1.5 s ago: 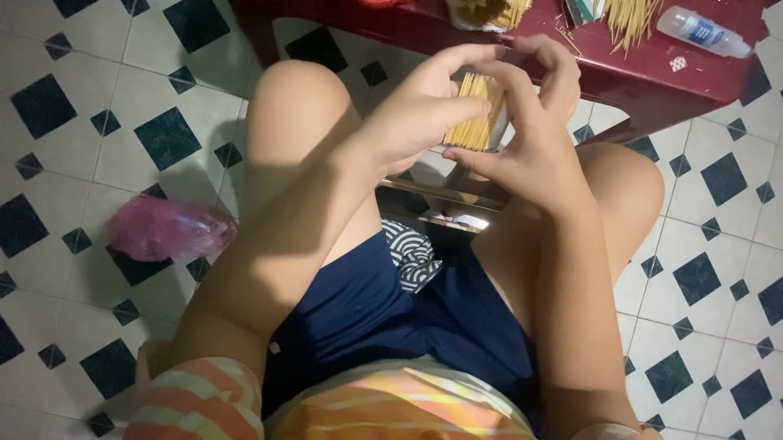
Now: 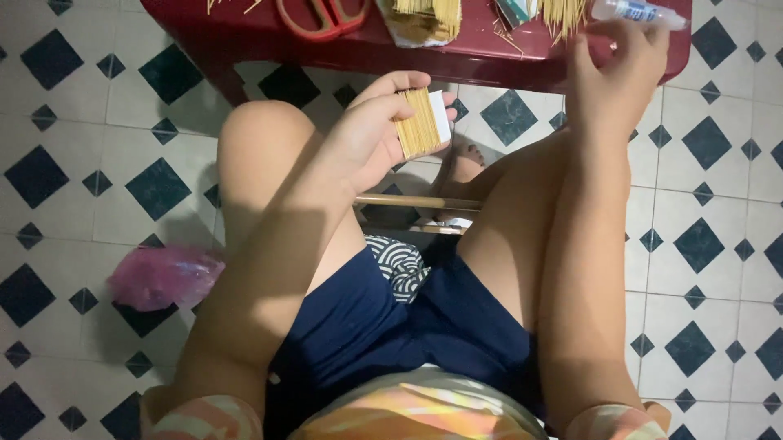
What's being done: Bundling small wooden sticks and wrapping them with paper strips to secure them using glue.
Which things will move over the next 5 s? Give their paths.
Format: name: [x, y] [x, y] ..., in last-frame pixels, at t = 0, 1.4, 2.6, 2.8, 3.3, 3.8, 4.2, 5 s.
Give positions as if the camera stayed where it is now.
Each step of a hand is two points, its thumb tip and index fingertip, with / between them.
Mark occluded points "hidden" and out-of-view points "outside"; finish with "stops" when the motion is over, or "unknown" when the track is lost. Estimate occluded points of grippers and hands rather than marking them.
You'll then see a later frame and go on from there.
white paper card with a row of wooden sticks: [422, 121] [412, 87] [403, 96] stops
thin wooden stick: hidden [425, 76] [417, 88] [415, 88] hidden hidden hidden hidden
left hand: [409, 113]/[428, 82] [407, 77]/[404, 47] [411, 77]/[402, 59] [410, 79]/[402, 59] [411, 83]/[404, 62] [407, 84]/[404, 60] [407, 84]/[402, 57] [412, 75]/[414, 59]
right hand: [585, 35]/[586, 29] [455, 104]/[455, 108] [440, 112]/[441, 119] [435, 107]/[440, 117] [428, 107]/[429, 99] [425, 112]/[418, 93] [429, 114]/[419, 88] [434, 100]/[432, 79]

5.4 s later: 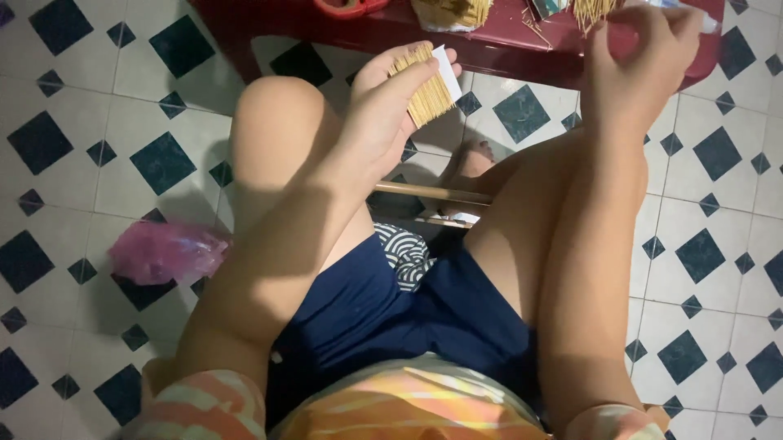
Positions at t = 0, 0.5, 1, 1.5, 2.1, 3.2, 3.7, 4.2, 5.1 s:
white paper card with a row of wooden sticks: [427, 84] [427, 86] [424, 85] [427, 82] [424, 73] stops
left hand: [434, 61]/[436, 46] [436, 69]/[430, 45] [434, 68]/[430, 46] [435, 67]/[430, 44] [439, 66]/[425, 33] [436, 64]/[419, 28] [437, 60]/[416, 27] [440, 64]/[426, 34] [436, 62]/[419, 33]
right hand: [607, 29]/[607, 20] [614, 30]/[619, 3] [609, 25]/[603, 16] [578, 38]/[578, 30] [580, 8]/[592, 33] [583, 15]/[589, 12] [469, 65]/[473, 77] [468, 64]/[474, 77] [455, 81]/[452, 88]

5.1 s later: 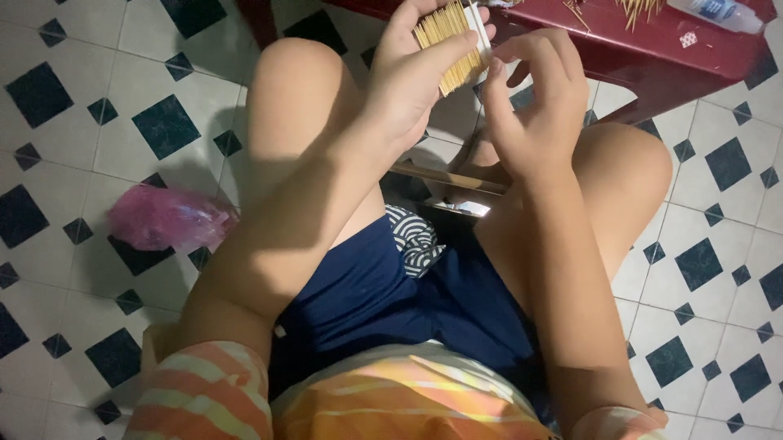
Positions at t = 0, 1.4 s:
white paper card with a row of wooden sticks: [454, 44] [459, 63]
left hand: [474, 36]/[459, 3] [455, 28]/[464, 20]
right hand: [498, 56]/[493, 63] [487, 60]/[475, 44]

